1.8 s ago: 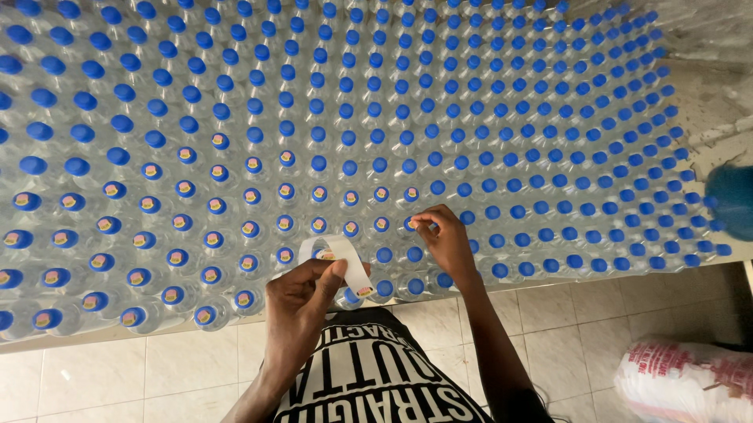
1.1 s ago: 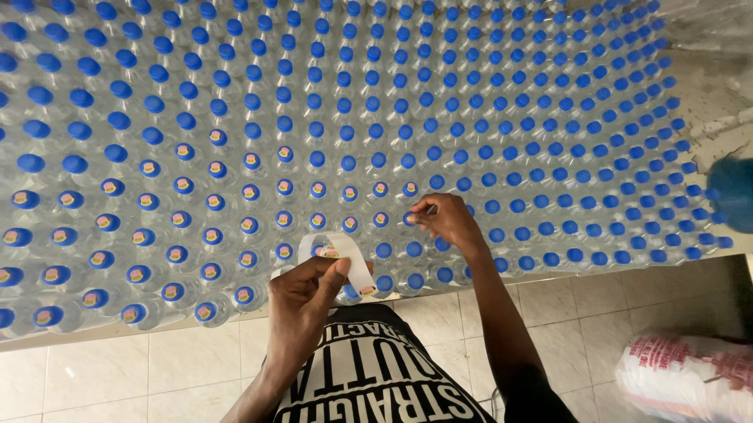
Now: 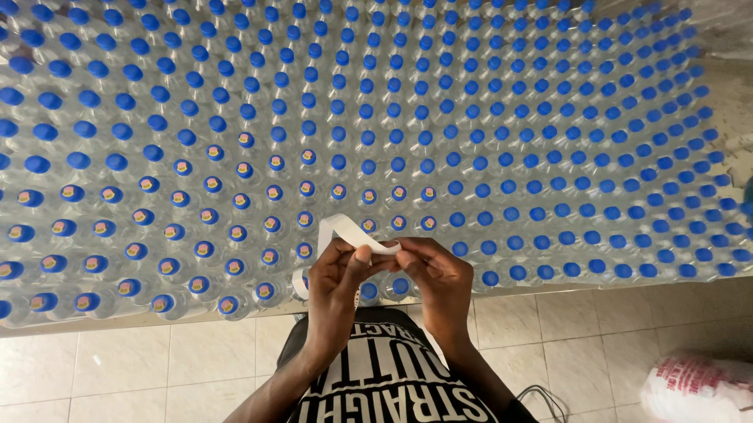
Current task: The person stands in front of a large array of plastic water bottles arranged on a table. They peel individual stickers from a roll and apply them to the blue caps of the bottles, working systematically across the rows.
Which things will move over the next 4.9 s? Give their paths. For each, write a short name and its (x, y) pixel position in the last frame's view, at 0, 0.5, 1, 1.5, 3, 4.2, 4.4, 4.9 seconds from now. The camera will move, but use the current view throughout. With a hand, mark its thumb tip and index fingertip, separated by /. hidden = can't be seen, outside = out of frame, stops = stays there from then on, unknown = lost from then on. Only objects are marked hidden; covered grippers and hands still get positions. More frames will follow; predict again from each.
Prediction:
strip of round stickers: (358, 237) (364, 238) (320, 244) (325, 246) outside (235, 340) (253, 342) (303, 394)
left hand: (367, 251)/(376, 251) (367, 252)/(376, 256) (321, 256)/(335, 255) (326, 257)/(341, 256) outside (211, 410)/(212, 365) (239, 412)/(241, 350) outside/(297, 390)
right hand: (400, 255)/(395, 241) (417, 239)/(406, 234) (406, 253)/(402, 246) (402, 266)/(396, 250) unknown

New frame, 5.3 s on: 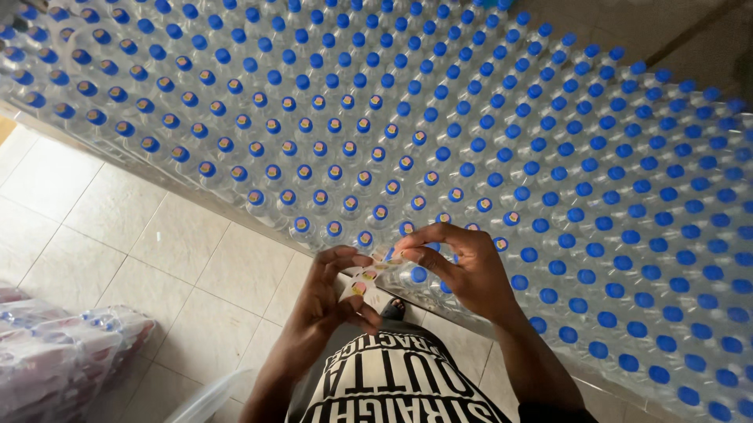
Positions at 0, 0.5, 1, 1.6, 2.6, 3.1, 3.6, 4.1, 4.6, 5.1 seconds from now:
strip of round stickers: (372, 273) (334, 277) (347, 231) (383, 253) (370, 276) (370, 288) (335, 261) (334, 256) (352, 255) (380, 254)
round pink and yellow sticker: hidden hidden hidden (393, 245) hidden hidden (361, 224) stops
round pink and yellow sticker: hidden hidden hidden hidden hidden (383, 283) (394, 244) stops
left hand: (361, 297)/(358, 261) (305, 243)/(334, 255) (339, 234)/(347, 226) (387, 253)/(394, 253) (366, 273)/(370, 274) (373, 285)/(381, 284) (331, 262)/(338, 261) (328, 255)/(336, 253) (345, 254)/(353, 251) (382, 249)/(383, 246)
right hand: (408, 251)/(403, 246) (394, 237)/(388, 206) (347, 224)/(362, 211) (396, 253)/(395, 243) (420, 262)/(419, 256) (389, 280)/(384, 275) (396, 248)/(396, 240) (392, 250)/(391, 242) (387, 269)/(386, 245) (408, 262)/(402, 256)

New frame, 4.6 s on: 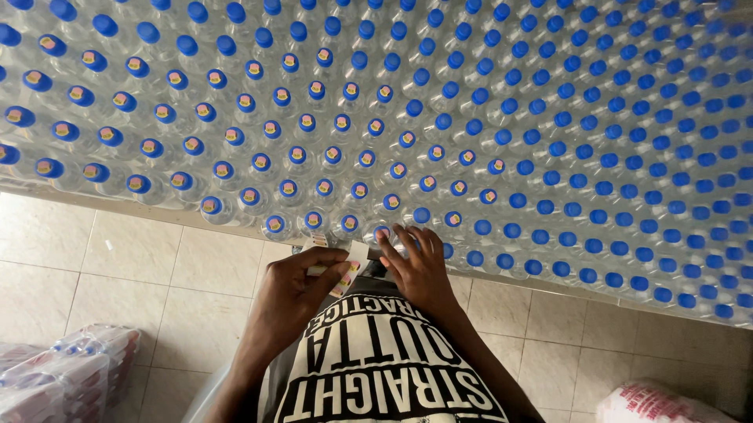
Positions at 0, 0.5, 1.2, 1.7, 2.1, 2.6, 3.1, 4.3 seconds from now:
strip of round stickers: (352, 266) (381, 257) (394, 267) (395, 268) (402, 257) (385, 254) (386, 256) (396, 269)
round pink and yellow sticker: hidden hidden (402, 251) (407, 258) (429, 230) (427, 214) stops
left hand: (345, 268)/(351, 260) (383, 252)/(381, 245) (397, 258)/(406, 251) (401, 259)/(409, 260) (394, 258)/(401, 258) (381, 257)/(387, 254) (380, 257)/(388, 254) (401, 262)/(411, 259)
right hand: (384, 257)/(379, 234) (415, 262)/(407, 257) (408, 261)/(408, 247) (416, 260)/(411, 254) (435, 235)/(431, 231) (430, 217)/(427, 212) (420, 233)/(417, 220) (412, 265)/(412, 255)

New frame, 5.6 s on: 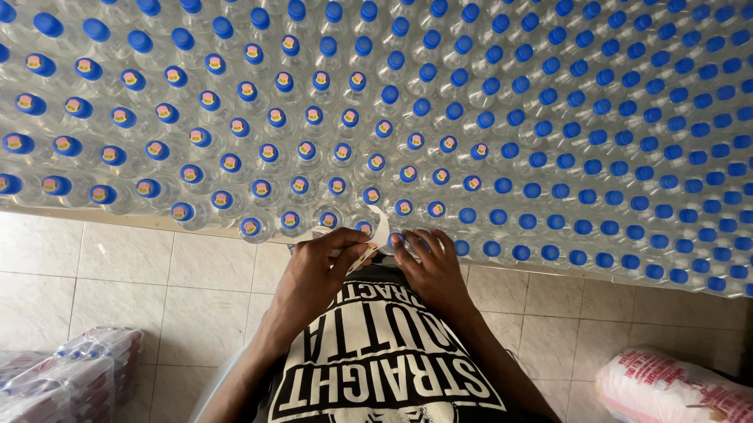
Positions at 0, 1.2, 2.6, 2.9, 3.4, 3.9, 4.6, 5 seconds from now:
strip of round stickers: (374, 241) (391, 254) (436, 257) (463, 264) (445, 315) (393, 309) (376, 315) (423, 307)
round pink and yellow sticker: hidden (406, 262) (469, 217) stops
round pink and yellow sticker: hidden hidden hidden hidden (449, 300) (436, 240) (430, 246) (431, 244)
left hand: (362, 245)/(369, 240) (399, 266)/(408, 266) (440, 267)/(434, 262) (465, 271)/(460, 270) (447, 309)/(451, 305) (387, 323)/(392, 314) (372, 333)/(377, 328) (427, 314)/(425, 308)
right hand: (396, 255)/(394, 243) (418, 263)/(414, 256) (482, 243)/(481, 215) (485, 280)/(490, 266) (464, 302)/(453, 295) (440, 249)/(439, 242) (429, 267)/(426, 253) (461, 310)/(457, 297)

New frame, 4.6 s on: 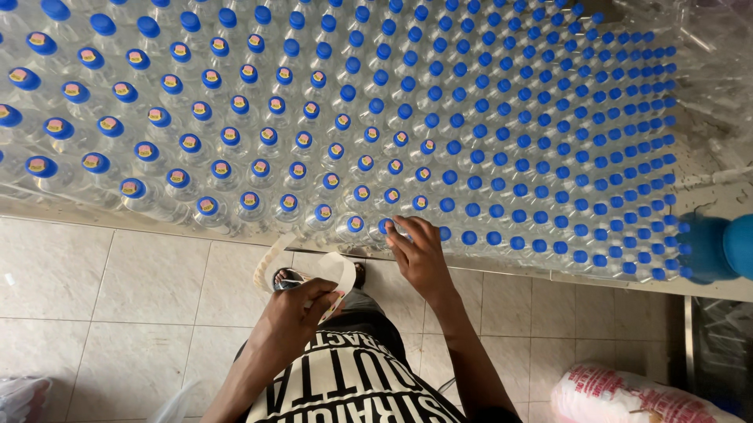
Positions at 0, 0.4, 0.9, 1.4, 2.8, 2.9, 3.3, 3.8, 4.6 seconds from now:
strip of round stickers: (339, 280) (384, 266) (428, 281) (429, 259) (384, 273) (395, 266) (425, 282) (426, 275) (427, 269)
round pink and yellow sticker: (389, 226) (425, 229) stops
round pink and yellow sticker: hidden hidden (436, 264) (444, 234) (429, 230) (434, 228) (434, 228) hidden hidden
round pink and yellow sticker: hidden hidden hidden hidden hidden hidden (432, 263) (442, 259) (454, 228)
left hand: (335, 296)/(340, 294) (388, 270)/(387, 270) (432, 272)/(434, 270) (432, 269)/(431, 275) (392, 274)/(391, 267) (406, 269)/(403, 264) (427, 275)/(430, 266) (425, 280)/(429, 276) (421, 278)/(422, 272)
right hand: (389, 241)/(385, 227) (419, 266)/(415, 254) (444, 269)/(438, 260) (444, 238)/(440, 236) (429, 249)/(425, 235) (431, 260)/(427, 245) (435, 269)/(430, 258) (448, 257)/(440, 255) (453, 235)/(449, 229)

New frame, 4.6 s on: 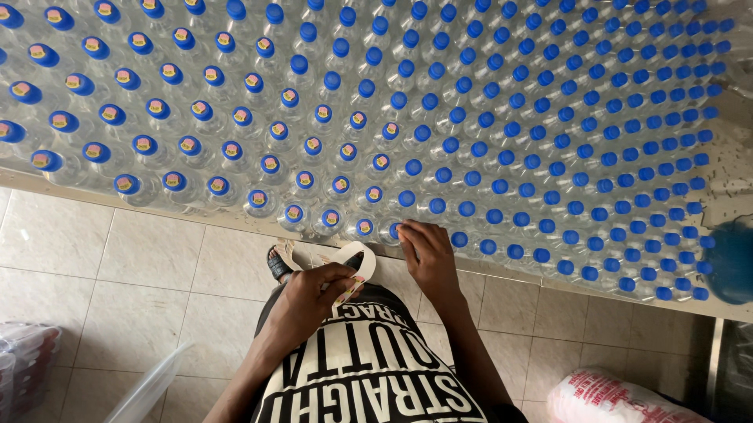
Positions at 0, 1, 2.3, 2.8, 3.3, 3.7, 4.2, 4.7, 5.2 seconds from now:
round pink and yellow sticker: hidden (378, 267) (414, 196) (408, 199) stops
round pink and yellow sticker: hidden hidden hidden hidden hidden (378, 260) (379, 268) (378, 270) (434, 130)
left hand: (349, 283)/(355, 276) (371, 275)/(381, 271) (358, 272)/(362, 269) (353, 271)/(359, 267) (362, 262)/(367, 254) (378, 271)/(385, 258) (370, 280)/(382, 271) (372, 279)/(376, 280) (361, 279)/(361, 270)
right hand: (400, 236)/(397, 229) (378, 278)/(379, 265) (416, 196)/(417, 189) (409, 210)/(406, 200) (406, 236)/(403, 217) (377, 270)/(378, 255) (386, 269)/(379, 260) (384, 266)/(375, 263) (434, 134)/(434, 131)

